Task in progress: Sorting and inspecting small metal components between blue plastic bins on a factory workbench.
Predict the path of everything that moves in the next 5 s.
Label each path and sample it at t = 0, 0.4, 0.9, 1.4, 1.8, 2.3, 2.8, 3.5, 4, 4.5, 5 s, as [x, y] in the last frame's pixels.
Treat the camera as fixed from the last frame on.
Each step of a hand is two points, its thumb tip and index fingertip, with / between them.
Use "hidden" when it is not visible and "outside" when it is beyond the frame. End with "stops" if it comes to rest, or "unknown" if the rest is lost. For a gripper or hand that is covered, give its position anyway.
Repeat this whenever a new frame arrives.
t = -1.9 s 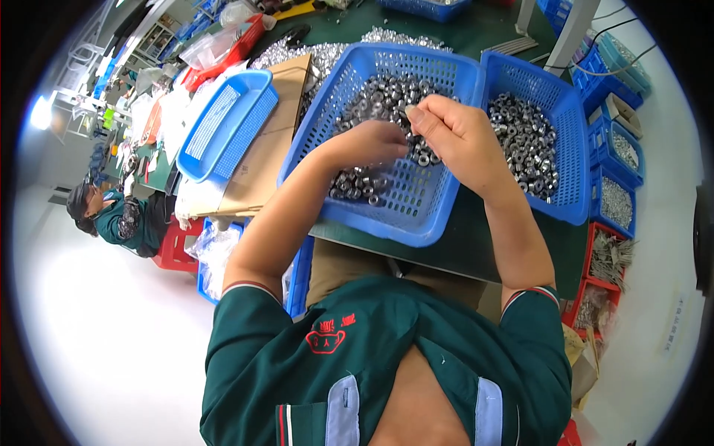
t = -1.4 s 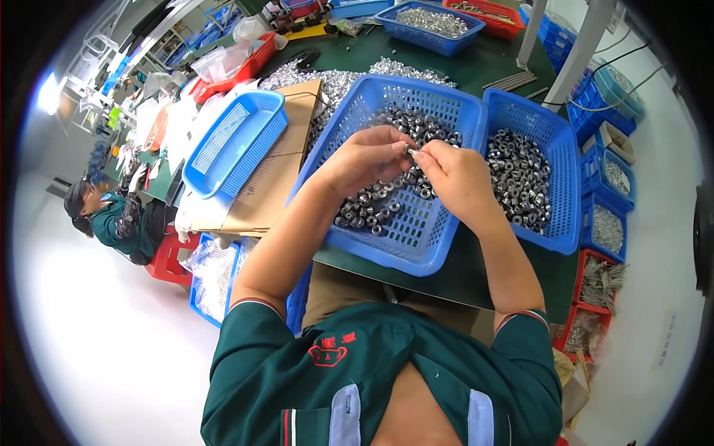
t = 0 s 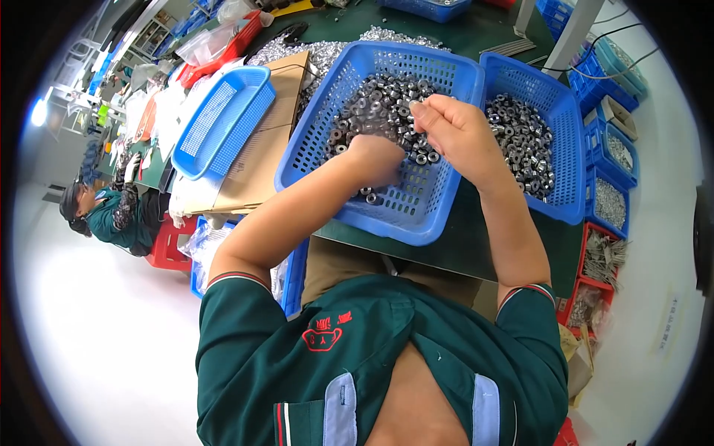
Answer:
thin metal rod tool: [414, 104] [415, 103] [405, 110] [400, 111] [403, 107] [441, 142] [474, 126] [402, 128] [416, 109] [405, 117] [408, 116]
handful of shiny metal nuts: hidden [389, 126] [394, 113] [394, 114] [397, 107] [528, 115] hidden hidden hidden hidden hidden
left hand: [391, 181]/[387, 168] [396, 112]/[402, 115] [394, 96]/[404, 100] [392, 104]/[393, 114] [396, 95]/[398, 106] [530, 128]/[531, 120] [527, 111]/[537, 110] [357, 168]/[367, 155] [393, 97]/[409, 102] [394, 106]/[396, 118] [397, 109]/[403, 114]
right hand: [415, 106]/[423, 131] [415, 107]/[419, 126] [409, 114]/[418, 128] [404, 124]/[415, 129] [403, 112]/[408, 130] [452, 156]/[463, 151] [485, 142]/[491, 140] [404, 136]/[420, 143] [426, 111]/[433, 120] [411, 124]/[425, 129] [417, 115]/[423, 138]

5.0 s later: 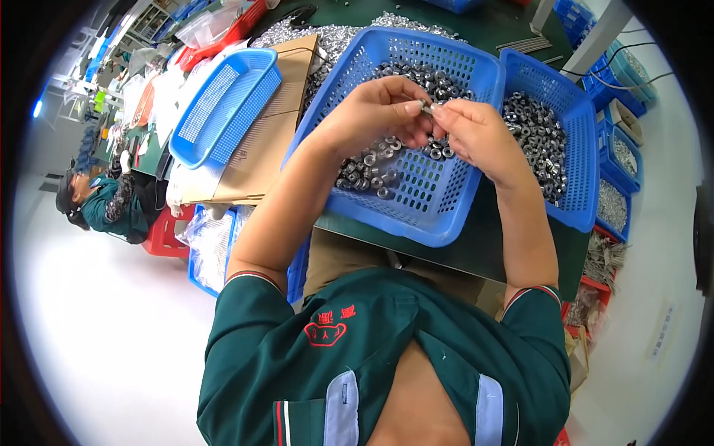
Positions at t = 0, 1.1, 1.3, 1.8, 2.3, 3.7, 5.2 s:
thin metal rod tool: [428, 109] [435, 113] [427, 118] [415, 119] [439, 102] [419, 117] [428, 108]
handful of shiny metal nuts: [422, 107] [417, 118] [419, 116] [409, 117] [388, 124] [413, 114] [387, 132]
left hand: [417, 102]/[423, 106] [409, 106]/[421, 109] [412, 103]/[423, 108] [405, 102]/[408, 112] [404, 117]/[407, 119] [409, 102]/[411, 111] [407, 118]/[410, 126]
right hand: [438, 109]/[442, 133] [442, 117]/[451, 123] [435, 121]/[444, 129] [419, 122]/[432, 131] [439, 106]/[441, 128] [428, 125]/[436, 131] [434, 113]/[435, 120]

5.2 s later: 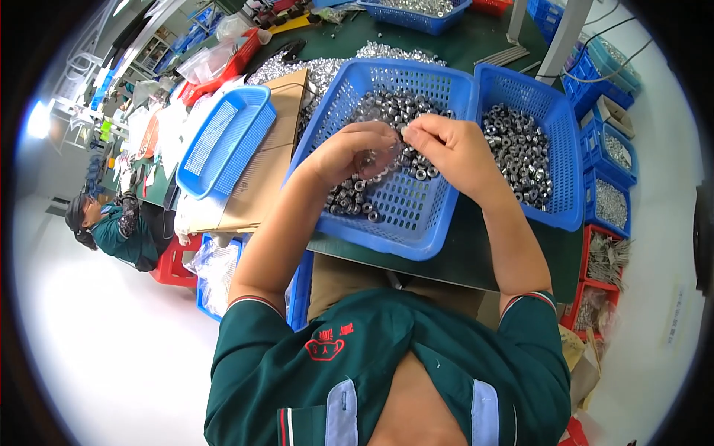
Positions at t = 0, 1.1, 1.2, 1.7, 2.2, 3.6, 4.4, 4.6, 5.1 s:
thin metal rod tool: [405, 130] [397, 137] [392, 138] [407, 180] [477, 168] [419, 130] [406, 130] stops
handful of shiny metal nuts: [371, 156] [391, 139] [386, 139] hidden hidden hidden hidden hidden hidden
left hand: [389, 142]/[392, 148] [385, 134]/[388, 134] [385, 135]/[387, 134] [523, 122]/[521, 118] [529, 124]/[535, 119] [415, 184]/[420, 176] [397, 129]/[402, 122] [395, 126]/[395, 126] [393, 126]/[391, 129]
right hand: [409, 134]/[413, 140] [397, 141]/[404, 152] [394, 141]/[397, 154] [416, 188]/[429, 178] [477, 189]/[495, 170] [420, 138]/[430, 139] [412, 135]/[424, 143] [408, 138]/[421, 146] [403, 139]/[415, 150]

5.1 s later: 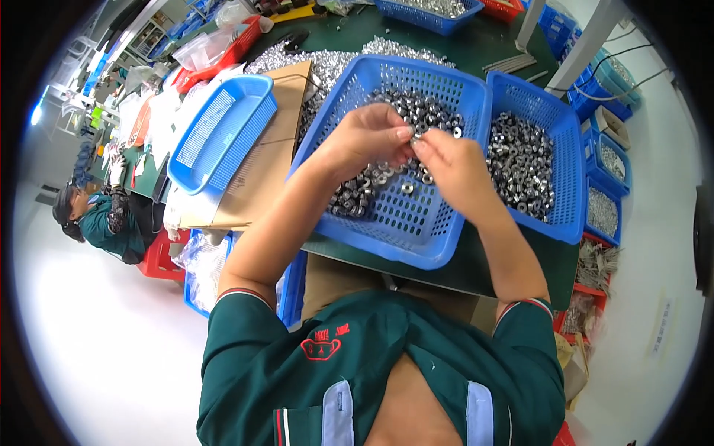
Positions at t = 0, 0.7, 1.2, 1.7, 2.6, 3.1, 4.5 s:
thin metal rod tool: [416, 136] [433, 134] [429, 130] [413, 143] [444, 123] [435, 130] [416, 135]
left hand: [407, 130]/[404, 132] [413, 199]/[407, 182] [400, 119]/[404, 124] [406, 125]/[409, 134] [419, 171]/[422, 165] [413, 194]/[410, 180] [412, 128]/[407, 134]
right hand: [417, 145]/[427, 156] [437, 134]/[444, 148] [432, 135]/[434, 139] [419, 149]/[429, 156] [447, 126]/[443, 142] [437, 133]/[439, 146] [417, 143]/[429, 153]

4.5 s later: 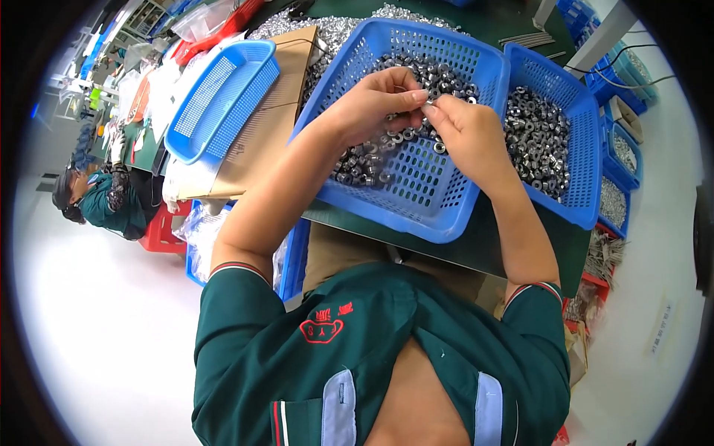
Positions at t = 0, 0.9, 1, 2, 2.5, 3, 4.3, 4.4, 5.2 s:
thin metal rod tool: [430, 103] [441, 100] [442, 99] [427, 108] [428, 108] [490, 180] [469, 115] [468, 114] [444, 104]
left hand: [425, 94]/[420, 101] [396, 175]/[393, 166] [404, 164]/[401, 159] [416, 95]/[403, 123] [423, 98]/[410, 121] [553, 135]/[543, 123] [418, 144]/[427, 136] [418, 149]/[427, 143] [417, 103]/[424, 93]
right hand: [430, 111]/[442, 122] [445, 102]/[458, 121] [447, 102]/[460, 121] [433, 115]/[448, 121] [435, 109]/[445, 127] [491, 201]/[515, 192] [473, 125]/[483, 132] [472, 124]/[483, 130] [454, 108]/[462, 113]

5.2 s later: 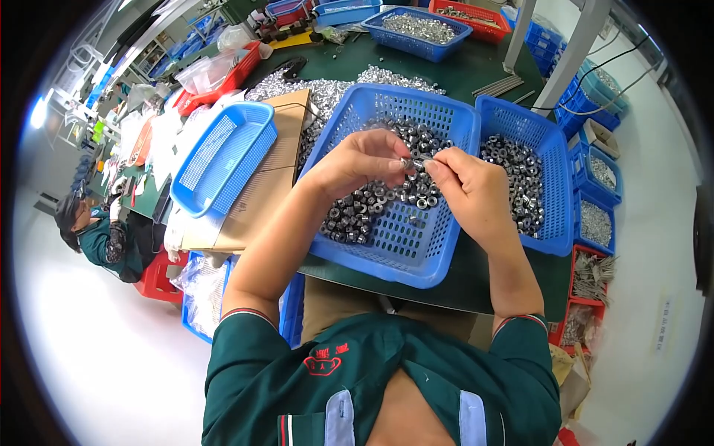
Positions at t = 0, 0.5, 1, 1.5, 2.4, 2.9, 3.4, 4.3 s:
thin metal rod tool: [422, 163] [413, 167] [415, 159] [434, 145] [411, 161] [407, 162] [436, 143] [419, 159]
left hand: [399, 164]/[404, 154] [405, 152]/[415, 157] [405, 152]/[416, 151] [414, 190]/[417, 186] [404, 142]/[413, 149] [402, 147]/[401, 155] [403, 162]/[405, 158] [405, 194]/[405, 192]
right hand: [430, 166]/[438, 169] [416, 172]/[428, 175] [417, 164]/[426, 175] [434, 150]/[435, 170] [418, 165]/[427, 175] [411, 169]/[422, 175] [436, 148]/[437, 161] [423, 160]/[428, 171]

